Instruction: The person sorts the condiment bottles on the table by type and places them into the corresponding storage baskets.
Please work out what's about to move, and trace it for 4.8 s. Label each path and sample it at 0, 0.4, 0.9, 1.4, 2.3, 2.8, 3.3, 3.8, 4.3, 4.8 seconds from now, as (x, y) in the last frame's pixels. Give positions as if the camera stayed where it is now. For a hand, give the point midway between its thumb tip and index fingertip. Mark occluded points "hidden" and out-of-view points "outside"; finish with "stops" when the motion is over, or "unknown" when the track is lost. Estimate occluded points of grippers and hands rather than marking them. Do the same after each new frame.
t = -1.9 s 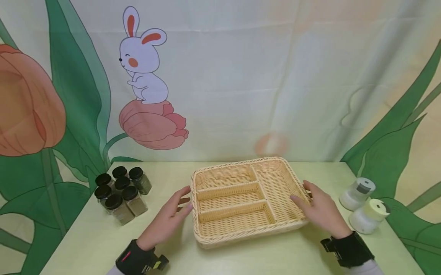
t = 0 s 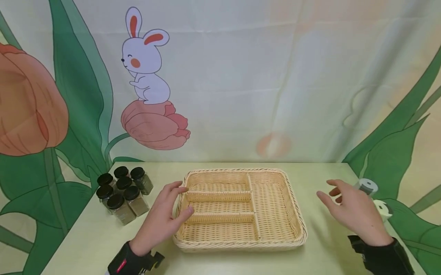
white shaker with yellow lid: (381, 210) (381, 210) (381, 210) (366, 216) (347, 202) (293, 196) (264, 202) (252, 206) stops
left hand: (192, 196) (201, 205) (203, 209) (204, 209) (218, 200) (236, 194) (260, 194) (257, 197) (255, 201) (255, 201)
right hand: (316, 186) (350, 188) (360, 200) (366, 204) (348, 186) (305, 180) (264, 187) (251, 194) (249, 193) (248, 190)

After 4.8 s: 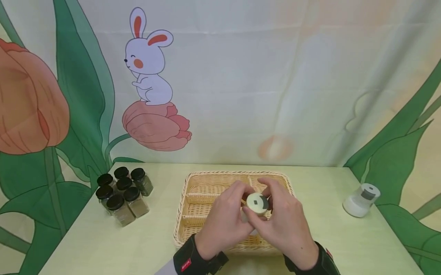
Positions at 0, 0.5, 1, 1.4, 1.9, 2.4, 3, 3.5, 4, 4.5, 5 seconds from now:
white shaker with yellow lid: (256, 208) (254, 206) (242, 203) (225, 192) (212, 180) (204, 175) (200, 177) (198, 179) stops
left hand: (257, 204) (256, 203) (244, 196) (228, 184) (215, 173) (207, 167) (203, 169) (202, 172) (200, 175) stops
right hand: (250, 193) (248, 192) (248, 192) (257, 192) (293, 189) (328, 183) (346, 179) (350, 181) stops

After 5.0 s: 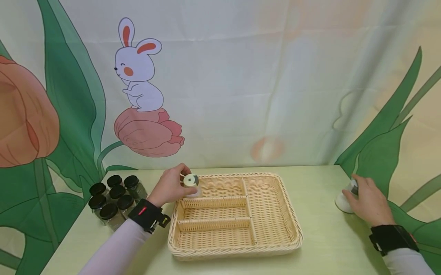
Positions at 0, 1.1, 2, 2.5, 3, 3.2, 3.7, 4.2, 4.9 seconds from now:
white shaker with gray lid: (347, 197) (315, 200) (258, 196) (245, 207) (245, 206) (244, 207) (241, 209) (238, 209) (235, 210)
left hand: (194, 181) (204, 177) (238, 196) (247, 202) (247, 205) (246, 206) (245, 205) stops
right hand: (343, 181) (313, 169) (253, 178) (239, 190) (236, 195) (234, 196) stops

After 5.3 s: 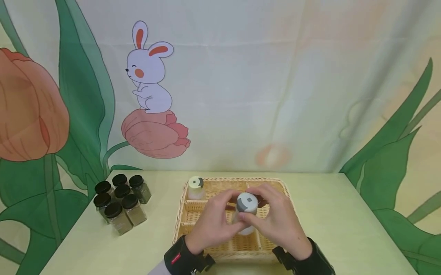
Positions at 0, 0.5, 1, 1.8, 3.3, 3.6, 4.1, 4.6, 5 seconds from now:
white shaker with gray lid: (246, 211) (244, 211) (247, 202) (248, 181) (238, 185) stops
left hand: (248, 206) (245, 204) (220, 202) (143, 197) (119, 209) (122, 209) (123, 214) (124, 217) (124, 218)
right hand: (241, 202) (239, 202) (242, 192) (243, 170) (234, 179) (234, 180) (235, 182) stops

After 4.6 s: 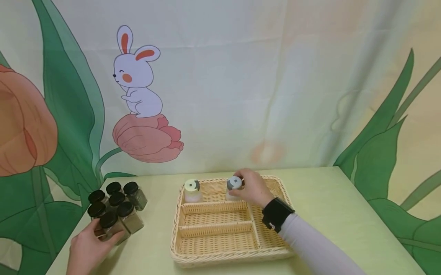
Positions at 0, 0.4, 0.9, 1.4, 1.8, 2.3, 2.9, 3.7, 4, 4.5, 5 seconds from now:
black-lidded brown spice jar: (114, 228) (114, 227) (114, 227) (114, 227) (106, 222) (123, 213) (174, 211) (224, 216) (227, 218) (230, 220) (230, 221)
left hand: (120, 225) (121, 225) (121, 225) (121, 224) (114, 221) (130, 212) (180, 210) (227, 218) (231, 218) (232, 221) (233, 223)
right hand: (230, 184) (231, 184) (231, 184) (231, 184) (233, 185) (235, 183) (236, 192) (225, 210) (224, 212) stops

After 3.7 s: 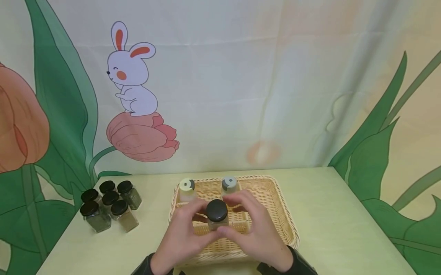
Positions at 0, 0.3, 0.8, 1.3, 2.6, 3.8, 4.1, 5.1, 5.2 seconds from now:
black-lidded brown spice jar: (218, 216) (221, 218) (224, 220) (225, 221) (239, 215) (266, 189) (264, 188) stops
left hand: (222, 218) (225, 217) (227, 221) (227, 223) (213, 215) (128, 201) (126, 203) stops
right hand: (220, 210) (219, 212) (219, 214) (218, 214) (232, 204) (260, 179) (259, 179) (256, 180) (256, 180)

